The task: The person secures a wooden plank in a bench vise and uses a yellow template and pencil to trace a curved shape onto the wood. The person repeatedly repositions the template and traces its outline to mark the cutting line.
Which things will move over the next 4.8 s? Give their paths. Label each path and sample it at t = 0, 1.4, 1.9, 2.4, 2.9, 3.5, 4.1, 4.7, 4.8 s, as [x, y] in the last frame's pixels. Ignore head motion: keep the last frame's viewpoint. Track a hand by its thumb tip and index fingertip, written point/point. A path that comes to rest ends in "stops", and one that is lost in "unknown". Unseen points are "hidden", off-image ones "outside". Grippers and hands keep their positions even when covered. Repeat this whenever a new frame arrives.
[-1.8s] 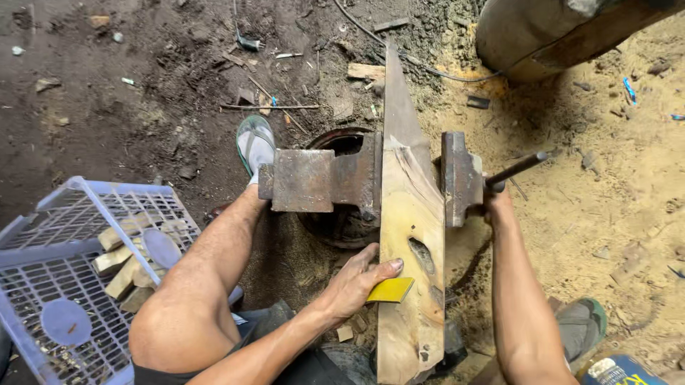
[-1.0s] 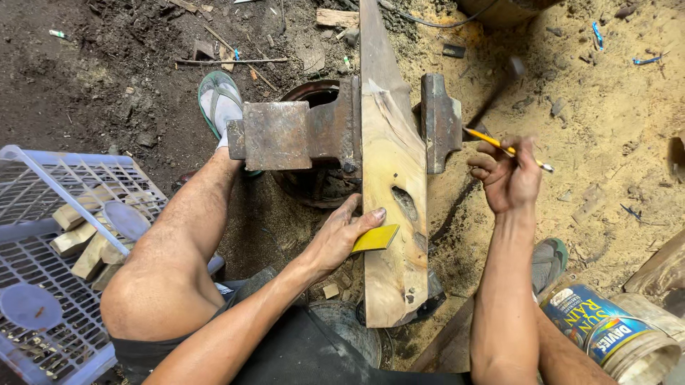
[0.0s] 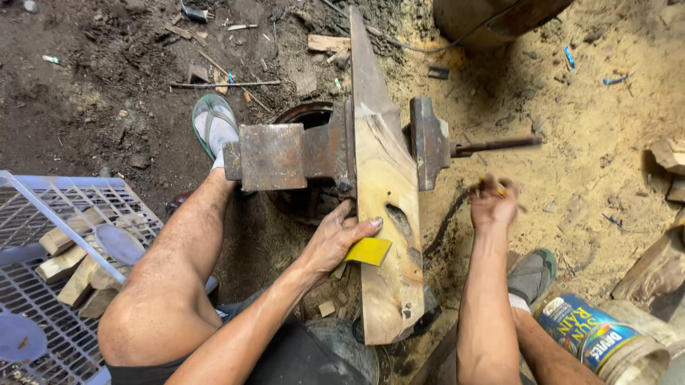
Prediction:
wooden plank with knot hole: [385, 180] outside [474, 205] [447, 215] [405, 179] [376, 156] [388, 171] stops
yellow curved template: [367, 251] outside [404, 354] [367, 303] [337, 261] [353, 251] [363, 262] [367, 254] [365, 253]
yellow pencil: [503, 192] [599, 261] [508, 304] [514, 328] [458, 261] [431, 226] [444, 231] stops
left hand: [375, 222]/[354, 199] [478, 345]/[485, 315] [453, 300]/[443, 244] [399, 238]/[417, 245] [310, 225]/[344, 229] [350, 266]/[346, 246] [354, 277]/[351, 256] [359, 274]/[344, 233] [359, 275]/[345, 233]
right hand: [506, 174]/[492, 173] [660, 309]/[601, 269] [486, 298]/[480, 269] [502, 309]/[471, 271] [445, 238]/[422, 230] [419, 209]/[417, 191] [432, 214]/[403, 198] stops

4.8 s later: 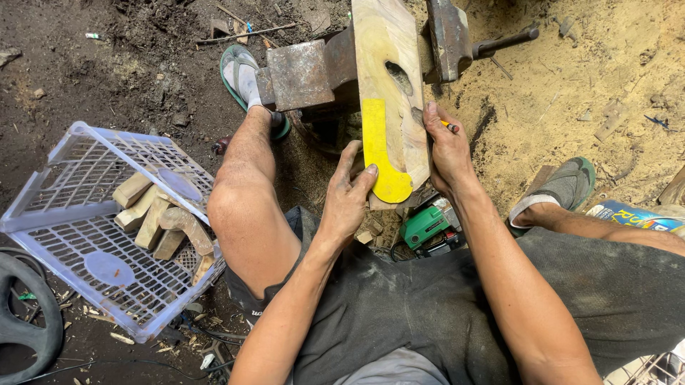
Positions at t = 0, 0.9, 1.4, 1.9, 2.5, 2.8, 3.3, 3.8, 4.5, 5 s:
wooden plank with knot hole: [387, 73] [372, 69] [374, 68] [374, 68] [373, 67] [372, 67] [374, 63] [353, 76] [348, 87] [378, 78]
yellow curved template: [378, 154] [370, 148] [371, 145] [369, 145] [371, 146] [370, 146] [374, 145] hidden hidden [344, 170]
yellow pencil: [447, 125] [436, 159] [438, 162] [439, 160] [440, 159] [439, 161] [419, 166] [469, 143] [456, 150] [450, 154]
left hand: [374, 170]/[359, 143] [365, 164]/[352, 131] [366, 163]/[357, 131] [364, 162]/[356, 130] [364, 166]/[358, 131] [364, 166]/[357, 133] [367, 145]/[357, 130] [342, 149]/[380, 151] [335, 168]/[378, 170] [337, 157]/[371, 146]
right hand: [432, 103]/[410, 104] [388, 201]/[404, 151] [396, 200]/[406, 161] [397, 196]/[405, 166] [399, 195]/[408, 163] [398, 196]/[407, 164] [388, 206]/[390, 168] [431, 153]/[440, 135] [421, 162]/[428, 145] [419, 168]/[421, 149]

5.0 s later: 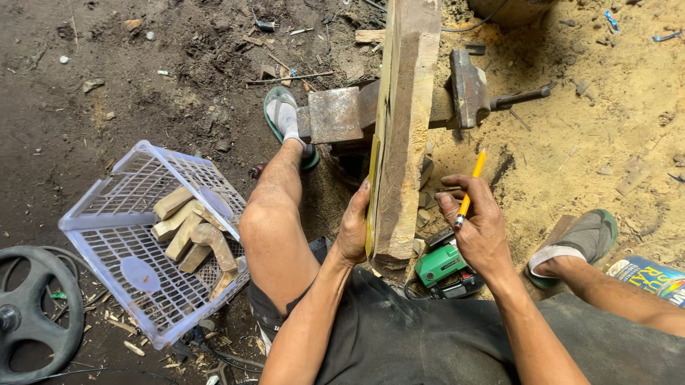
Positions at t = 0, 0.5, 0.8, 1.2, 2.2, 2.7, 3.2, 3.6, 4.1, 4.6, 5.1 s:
wooden plank with knot hole: [408, 118] [397, 120] [400, 121] [389, 120] [406, 111] [400, 111] [392, 114] stops
yellow curved template: [371, 196] hidden hidden hidden [376, 190] [376, 191] [379, 187] [382, 186] [385, 185] [391, 188] [391, 188]
yellow pencil: [471, 188] [466, 188] [462, 187] [462, 187] [458, 193] [455, 193] [454, 193] [447, 193] [426, 203] stops
left hand: [366, 183]/[397, 176] [365, 197]/[408, 217] [358, 190]/[407, 218] [350, 187]/[400, 213] [372, 183]/[377, 185] [370, 181]/[384, 180] [376, 178]/[374, 184] [378, 177]/[373, 183] [383, 178]/[380, 186] [375, 177]/[381, 182] [376, 176]/[382, 179]
right hand: [441, 198]/[444, 182] [433, 201]/[440, 184] [430, 203]/[437, 185] [429, 203]/[437, 185] [438, 205]/[436, 186] [429, 216]/[435, 184] [422, 207]/[434, 182] [415, 212]/[426, 185] [403, 231]/[407, 200] [397, 236]/[409, 203] [395, 237]/[410, 205]

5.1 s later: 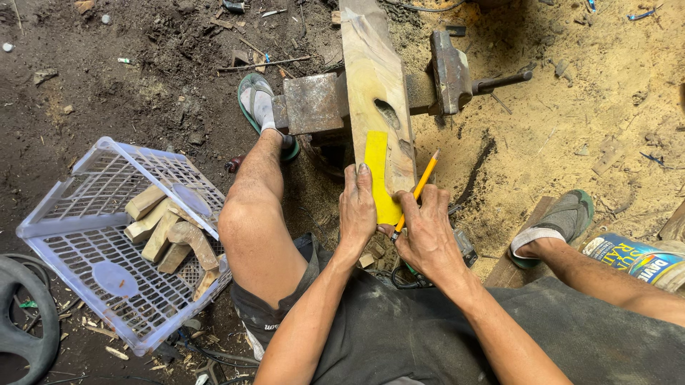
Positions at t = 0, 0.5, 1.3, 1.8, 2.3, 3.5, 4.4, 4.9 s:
yellow curved template: [378, 179] [382, 180] [381, 180] [382, 180] [383, 182] [386, 169] [427, 159] [409, 168]
yellow pencil: [416, 192] [420, 193] [414, 193] [415, 195] [413, 195] [407, 201] [449, 203] [432, 214]
left hand: [362, 167]/[368, 170] [365, 167]/[367, 170] [364, 166]/[368, 173] [364, 165]/[367, 171] [363, 165]/[367, 172] [368, 167]/[368, 167] [388, 170]/[369, 161] [361, 162]/[377, 161]
right hand: [383, 229]/[398, 196] [385, 229]/[400, 194] [387, 229]/[400, 195] [385, 227]/[401, 195] [386, 230]/[400, 195] [386, 222]/[398, 192] [434, 200]/[437, 193] [418, 209]/[422, 203]

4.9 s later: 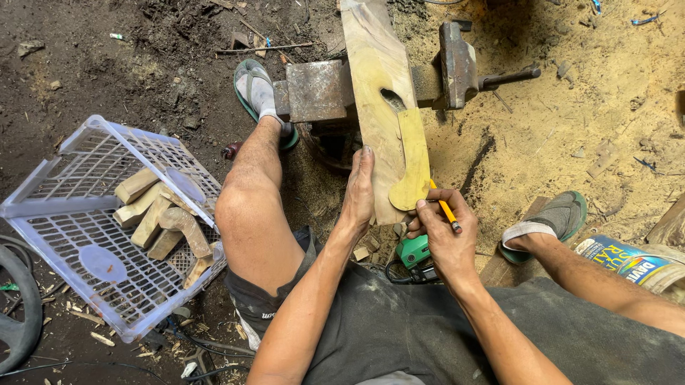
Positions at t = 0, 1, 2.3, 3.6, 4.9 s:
yellow curved template: [414, 160] [412, 165] [412, 165] [363, 154] [404, 160]
yellow pencil: [444, 205] [447, 142] stops
left hand: [366, 152]/[380, 152] [403, 169]/[369, 150] [402, 165]/[374, 150] [356, 142]/[378, 137] [398, 158]/[372, 147]
right hand: [421, 202]/[425, 196] [415, 207]/[424, 202] [414, 208]/[424, 202] [466, 189]/[462, 182] [395, 215]/[419, 165]

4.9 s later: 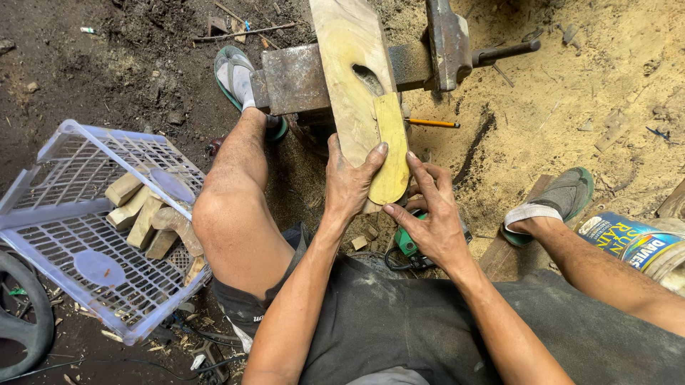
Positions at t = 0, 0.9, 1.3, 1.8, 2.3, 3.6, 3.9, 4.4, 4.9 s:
wooden plank with knot hole: [356, 77] [362, 78] [363, 76] [364, 77] [364, 80] [352, 76] [341, 83] [329, 88] [342, 67]
yellow curved template: [392, 150] [394, 151] [397, 153] [396, 154] [396, 153] [365, 144] [338, 140] [321, 148] [372, 146]
left hand: [384, 148]/[358, 136] [384, 147]/[354, 133] [385, 147]/[353, 131] [387, 147]/[358, 135] [388, 149]/[358, 135] [351, 132]/[371, 122] [327, 131]/[354, 124] [309, 131]/[350, 131] [363, 138]/[350, 124]
right hand: [384, 209]/[408, 154] [385, 205]/[411, 155] [404, 183]/[409, 177] [402, 185]/[411, 162] [402, 185]/[410, 163] [456, 168]/[454, 165] [445, 177]/[443, 171] [441, 179]/[441, 172] [469, 151]/[468, 148]

